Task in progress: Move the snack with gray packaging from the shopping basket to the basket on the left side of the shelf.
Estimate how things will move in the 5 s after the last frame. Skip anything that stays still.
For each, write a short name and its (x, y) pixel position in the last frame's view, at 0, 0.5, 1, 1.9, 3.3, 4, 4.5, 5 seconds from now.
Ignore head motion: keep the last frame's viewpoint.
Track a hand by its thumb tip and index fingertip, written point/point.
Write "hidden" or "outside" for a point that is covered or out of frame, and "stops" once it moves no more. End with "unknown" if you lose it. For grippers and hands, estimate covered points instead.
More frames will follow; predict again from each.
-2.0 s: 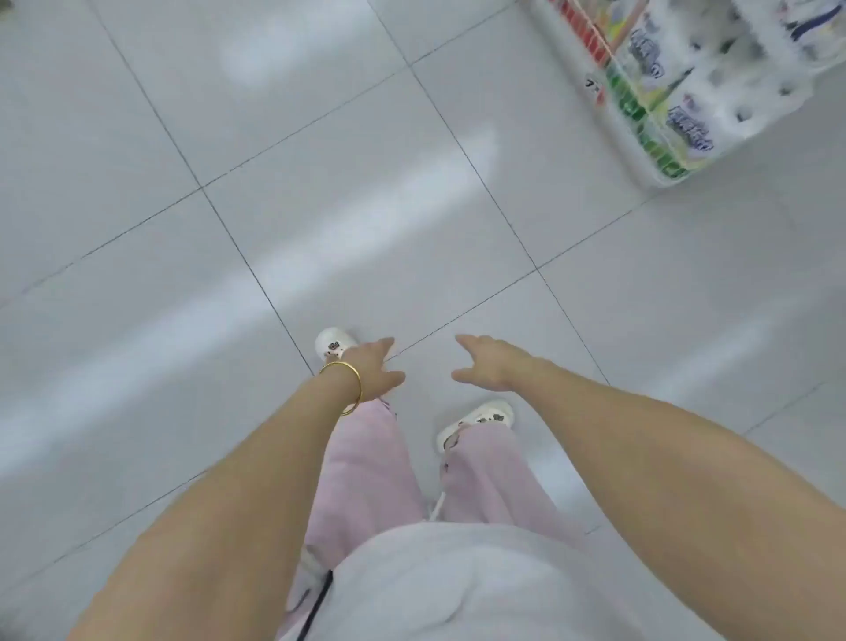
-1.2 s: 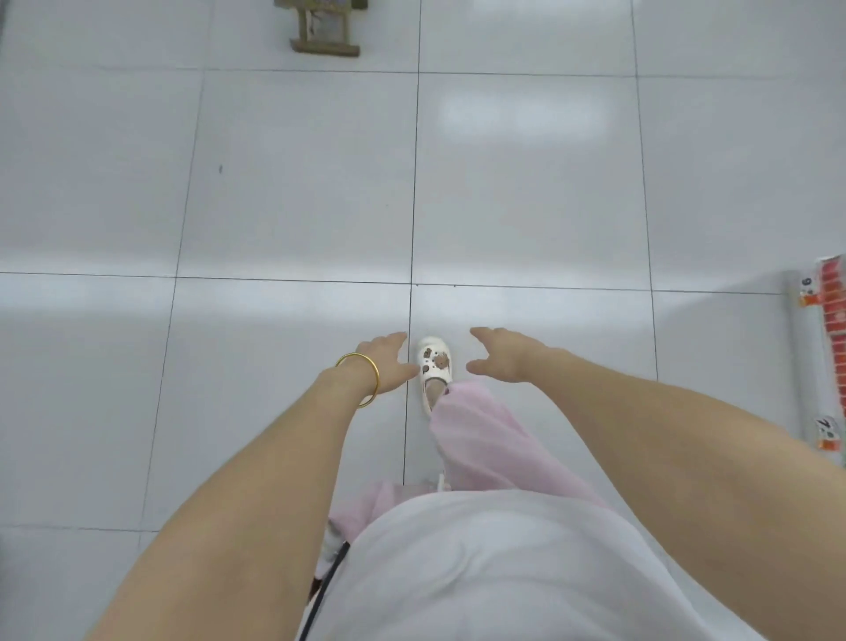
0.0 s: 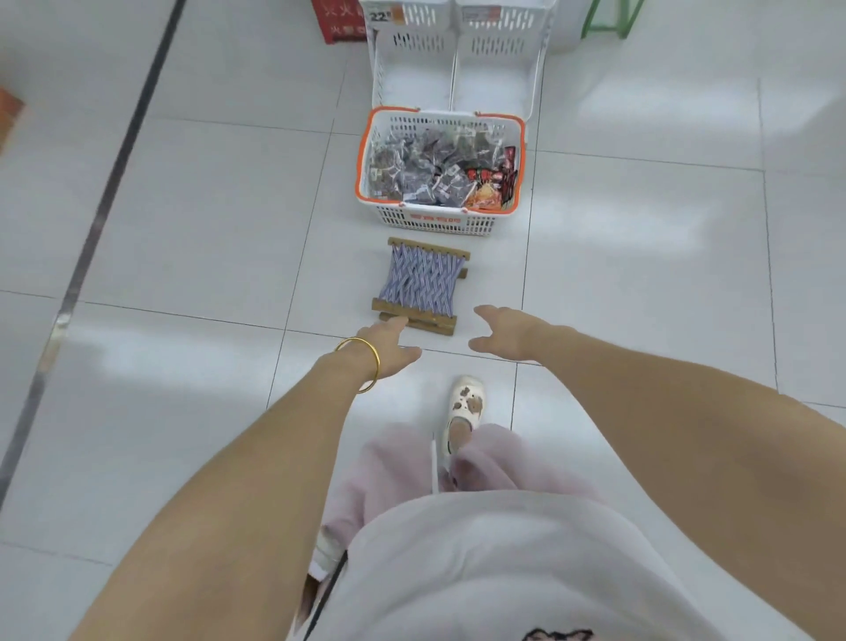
gray seed snack packets: hidden hidden hidden (436, 136) (438, 135) (432, 121) (422, 113) (407, 91)
left hand: (417, 349)/(402, 317) (357, 121)/(356, 112) (399, 39)/(400, 36) (431, 131)/(436, 121) (433, 136)/(424, 117) (432, 134)/(425, 98) (426, 133)/(412, 85) (415, 107)/(391, 61)
right hand: (470, 339)/(478, 307) (406, 126)/(424, 116) (438, 42)/(453, 41) (442, 125)/(445, 120) (440, 139)/(443, 104) (444, 112)/(446, 96) (423, 94)/(426, 83) (409, 101)/(408, 83)

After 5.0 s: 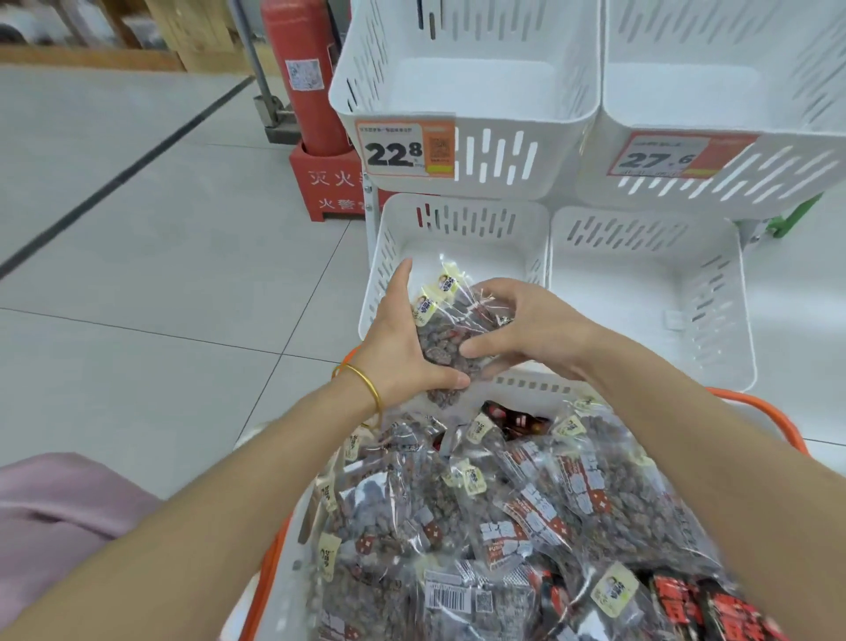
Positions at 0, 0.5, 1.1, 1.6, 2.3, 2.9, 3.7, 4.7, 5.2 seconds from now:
gray seed snack packets: (456, 330) (413, 283) (407, 329) stops
gray seed snack packets: hidden hidden hidden hidden (399, 439) (424, 454) (443, 426) (449, 402) (431, 327)
left hand: (477, 377)/(412, 252) (381, 354)/(342, 309) (380, 354)/(344, 307) (376, 353)/(344, 309) (359, 357)/(344, 317) (371, 393)/(360, 347) (413, 376)/(409, 382) (468, 415)/(388, 299) (454, 337)/(380, 225)
right hand: (459, 359)/(455, 305) (422, 285)/(433, 263) (415, 330)/(407, 308) (415, 304)/(410, 283) (388, 430)/(386, 405) (434, 423)/(434, 428) (494, 370)/(491, 383) (467, 389)/(484, 348) (445, 325)/(457, 287)

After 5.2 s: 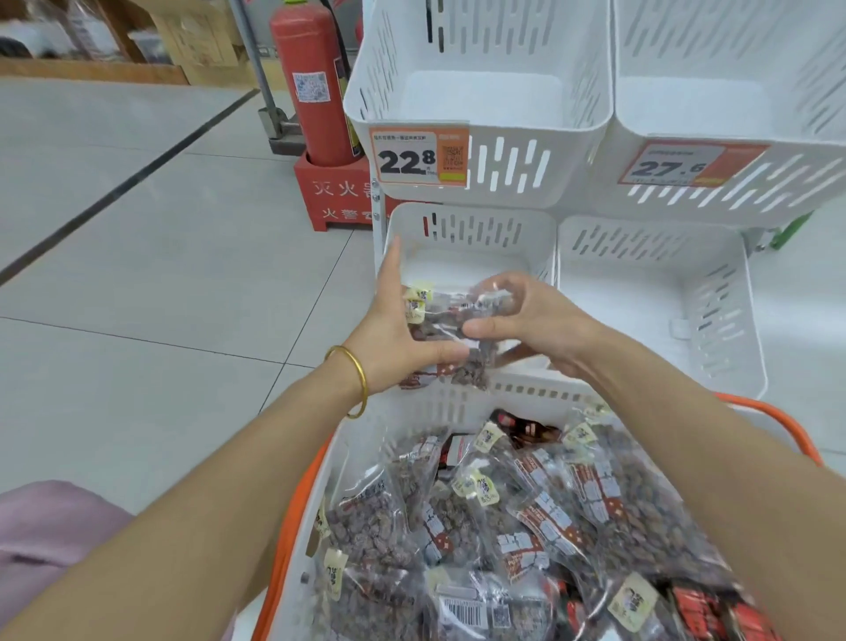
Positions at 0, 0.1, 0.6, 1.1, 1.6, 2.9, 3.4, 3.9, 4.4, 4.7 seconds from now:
gray seed snack packets: (452, 333) (450, 287) (423, 307) stops
gray seed snack packets: hidden hidden hidden hidden (464, 496) (440, 448) (459, 408) (462, 392) (444, 261) (420, 275)
left hand: (471, 344)/(396, 231) (427, 308)/(353, 247) (395, 336)/(367, 299) (394, 336)/(364, 301) (400, 343)/(396, 331) (458, 387)/(455, 358) (461, 410)/(431, 382) (485, 397)/(437, 344) (406, 329)/(392, 301) (401, 330)/(389, 298)
right hand: (461, 332)/(471, 294) (459, 282)/(482, 252) (436, 319)/(433, 289) (439, 321)/(431, 277) (492, 443)/(483, 416) (463, 449)/(454, 400) (506, 392)/(501, 368) (476, 407)/(496, 307) (466, 268)/(460, 236) (434, 290)/(432, 261)

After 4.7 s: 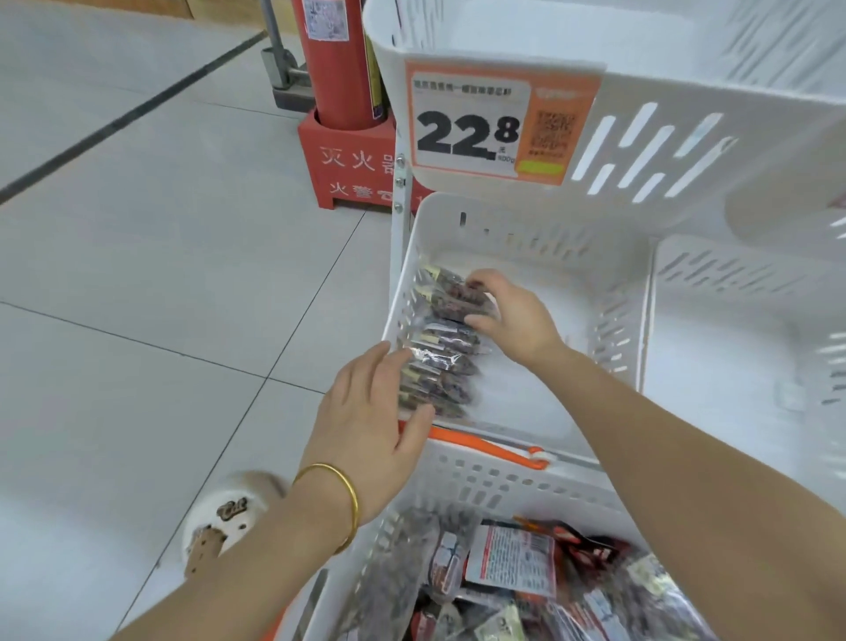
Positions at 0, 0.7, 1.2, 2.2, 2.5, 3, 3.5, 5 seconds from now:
gray seed snack packets: hidden hidden outside outside outside outside outside (452, 264)
left hand: (424, 406)/(407, 337) (428, 408)/(408, 345) (455, 511)/(421, 476) (420, 526)/(431, 581) (534, 626)/outside outside/(519, 616) outside/(576, 607) (454, 377)/(435, 320)
right hand: (468, 316)/(468, 276) (450, 322)/(465, 275) outside/(484, 584) (662, 639)/outside (693, 628)/(721, 634) outside (597, 615)/(644, 629) (463, 284)/(463, 248)

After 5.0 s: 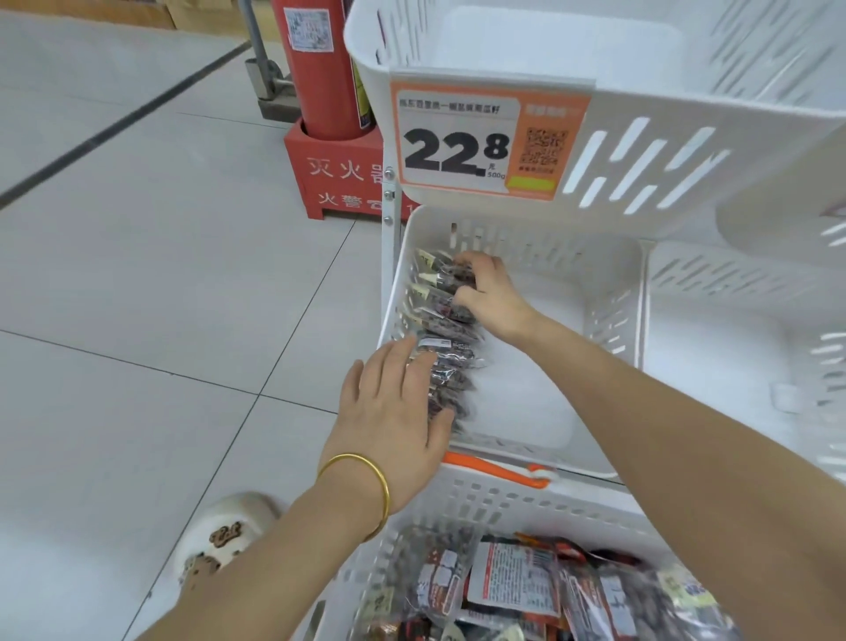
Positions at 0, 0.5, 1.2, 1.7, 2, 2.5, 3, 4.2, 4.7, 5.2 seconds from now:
gray seed snack packets: hidden outside outside outside outside outside outside (542, 382) (514, 423) (519, 428)
left hand: (450, 397)/(428, 337) (446, 405)/(430, 350) outside/(598, 609) outside outside outside outside (444, 406)/(440, 346) (440, 404)/(443, 342) (441, 406)/(438, 350)
right hand: (456, 297)/(455, 259) (627, 472)/(583, 453) outside outside outside outside outside (553, 389)/(562, 341) (523, 422)/(506, 384) (709, 490)/(644, 439)

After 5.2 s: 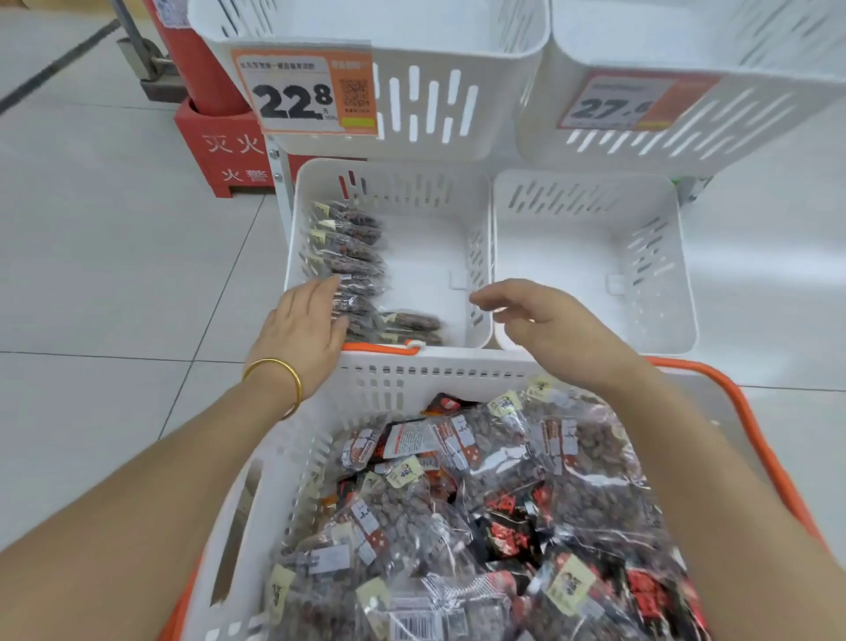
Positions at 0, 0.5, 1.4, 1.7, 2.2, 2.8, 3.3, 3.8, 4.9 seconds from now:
gray seed snack packets: (509, 436) (509, 436) (498, 428) (489, 385) (426, 268) (414, 299) (403, 299) (415, 293) (415, 293)
left hand: (338, 314)/(332, 274) (500, 459)/(492, 394) (500, 403)/(485, 408) (506, 425)/(476, 354) (376, 312)/(356, 271) (370, 315)/(360, 271) (369, 314)/(362, 274) (357, 315)/(351, 279) (544, 460)/(518, 417)
right hand: (511, 322)/(470, 298) (619, 451)/(670, 402) (567, 447)/(578, 404) (515, 401)/(523, 319) (435, 272)/(421, 235) (413, 298)/(406, 272) (392, 297)/(398, 264) (508, 298)/(489, 256) (638, 414)/(635, 397)

